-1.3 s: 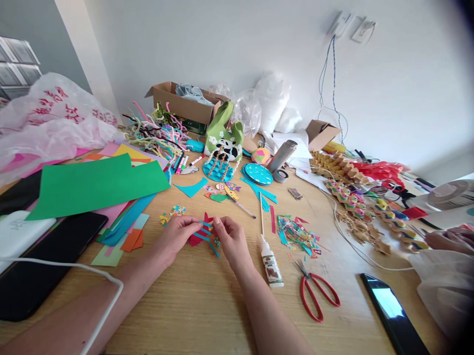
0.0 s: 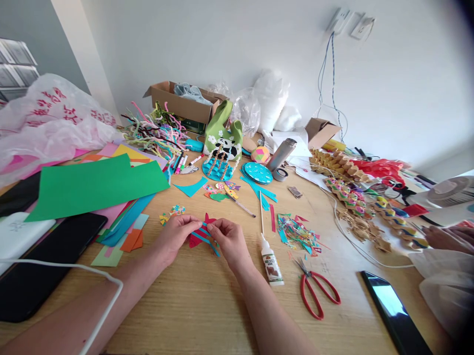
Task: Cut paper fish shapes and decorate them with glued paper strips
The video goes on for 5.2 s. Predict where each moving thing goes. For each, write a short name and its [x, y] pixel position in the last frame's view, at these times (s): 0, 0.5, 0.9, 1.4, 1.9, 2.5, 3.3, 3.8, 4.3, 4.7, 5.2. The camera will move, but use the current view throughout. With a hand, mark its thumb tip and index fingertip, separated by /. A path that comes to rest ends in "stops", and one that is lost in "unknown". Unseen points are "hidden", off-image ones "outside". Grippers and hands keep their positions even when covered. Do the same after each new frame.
red paper fish with blue stripes: [201, 232] [200, 232] [200, 232] [200, 232] [200, 232] [202, 230] [203, 227] [195, 216] [197, 216] stops
short blue paper strip: [205, 225] [205, 224] [205, 224] [205, 224] [205, 224] [206, 223] [208, 220] [198, 208] [200, 208] stops
left hand: [206, 223]/[203, 228] [206, 221]/[204, 228] [206, 222]/[204, 226] [204, 222]/[202, 227] [206, 223]/[204, 225] [203, 221]/[203, 224] [204, 222]/[203, 224] [197, 213]/[195, 214] stops
right hand: [208, 223]/[209, 232] [209, 223]/[208, 232] [208, 224]/[208, 232] [208, 225]/[210, 233] [208, 225]/[211, 234] [209, 226]/[212, 232] [210, 224]/[211, 231] [217, 248]/[216, 250] [217, 254]/[215, 250] [216, 253]/[215, 253] [214, 248]/[209, 247]

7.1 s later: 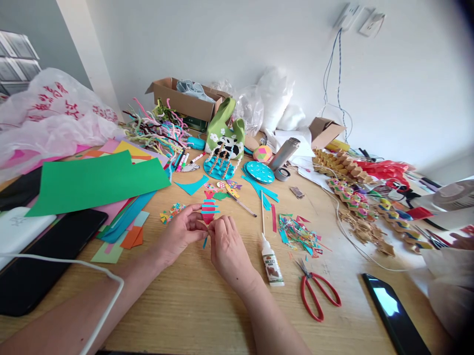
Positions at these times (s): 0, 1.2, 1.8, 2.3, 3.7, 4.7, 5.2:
red paper fish with blue stripes: [208, 210] [199, 205] [205, 210] [205, 210] [208, 214] [202, 206] [206, 213]
short blue paper strip: [209, 204] [200, 199] [206, 203] [206, 203] [210, 207] [202, 199] [208, 205]
short blue paper strip: [206, 240] [207, 224] stops
left hand: [213, 233]/[207, 208] [205, 223]/[201, 202] [206, 226]/[205, 207] [206, 225]/[206, 209] [207, 227]/[211, 212] [205, 222]/[204, 203] [204, 224]/[208, 209]
right hand: [216, 232]/[207, 236] [206, 230]/[209, 232] [215, 223]/[215, 226] [215, 222]/[215, 224] [212, 226]/[211, 230] [211, 225]/[212, 230] [215, 222]/[217, 229]

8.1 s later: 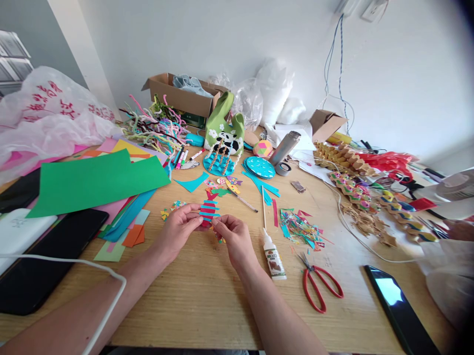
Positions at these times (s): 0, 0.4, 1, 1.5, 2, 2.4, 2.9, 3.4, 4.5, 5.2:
red paper fish with blue stripes: [207, 212] [209, 214] [210, 214] [210, 214] [211, 212] [212, 221] [209, 220] [211, 238] stops
short blue paper strip: [210, 204] [211, 206] [212, 206] [212, 206] [213, 204] [216, 214] [216, 217] [217, 243] stops
short blue paper strip: [207, 219] [208, 220] [208, 221] [209, 222] [209, 219] [207, 229] [200, 222] [201, 237] [203, 233] [203, 233]
left hand: [209, 217]/[208, 208] [211, 219]/[210, 210] [211, 219]/[208, 213] [211, 220]/[210, 210] [211, 221]/[212, 221] [209, 227]/[211, 227] [203, 218]/[201, 220] [206, 232]/[202, 235] [212, 225]/[206, 231] [212, 225]/[206, 232]

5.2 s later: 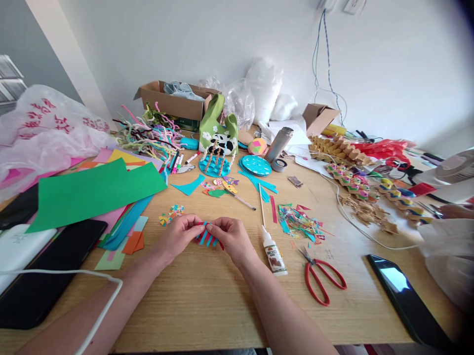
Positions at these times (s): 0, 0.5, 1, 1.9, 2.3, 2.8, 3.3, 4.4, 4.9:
red paper fish with blue stripes: [209, 237] [209, 235] [208, 232] [207, 225] stops
short blue paper strip: [216, 243] [216, 240] [216, 238] [213, 231] [212, 232] hidden hidden hidden hidden
short blue paper strip: [200, 235] [201, 230] [202, 226] [200, 220] stops
left hand: [208, 226]/[204, 233] [210, 227]/[206, 233] [213, 235]/[209, 238] [207, 227]/[208, 229] [210, 229]/[211, 232] stops
right hand: [205, 224]/[207, 231] [209, 219]/[209, 229] [210, 219]/[210, 229] [212, 217]/[212, 228] [210, 219]/[211, 228] [207, 223]/[210, 230] [207, 223]/[211, 231] [207, 221]/[210, 230] [209, 219]/[210, 227]

